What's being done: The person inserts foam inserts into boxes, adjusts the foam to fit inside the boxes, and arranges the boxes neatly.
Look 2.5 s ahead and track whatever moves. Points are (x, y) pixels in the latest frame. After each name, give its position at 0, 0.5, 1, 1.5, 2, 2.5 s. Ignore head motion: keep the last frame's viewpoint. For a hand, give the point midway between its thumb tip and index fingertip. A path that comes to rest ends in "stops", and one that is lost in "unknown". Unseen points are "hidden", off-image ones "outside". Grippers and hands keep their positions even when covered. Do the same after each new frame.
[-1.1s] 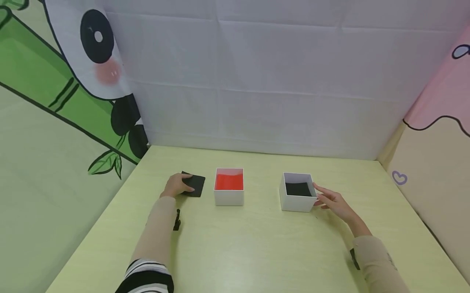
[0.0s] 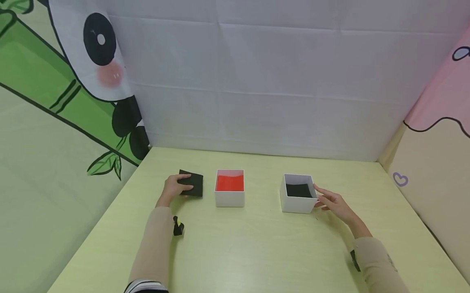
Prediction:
black square foam insert: (190, 184) (190, 184) (189, 186) (187, 192) (186, 200) (188, 210)
left hand: (185, 181) (185, 181) (185, 183) (182, 188) (182, 195) (183, 205)

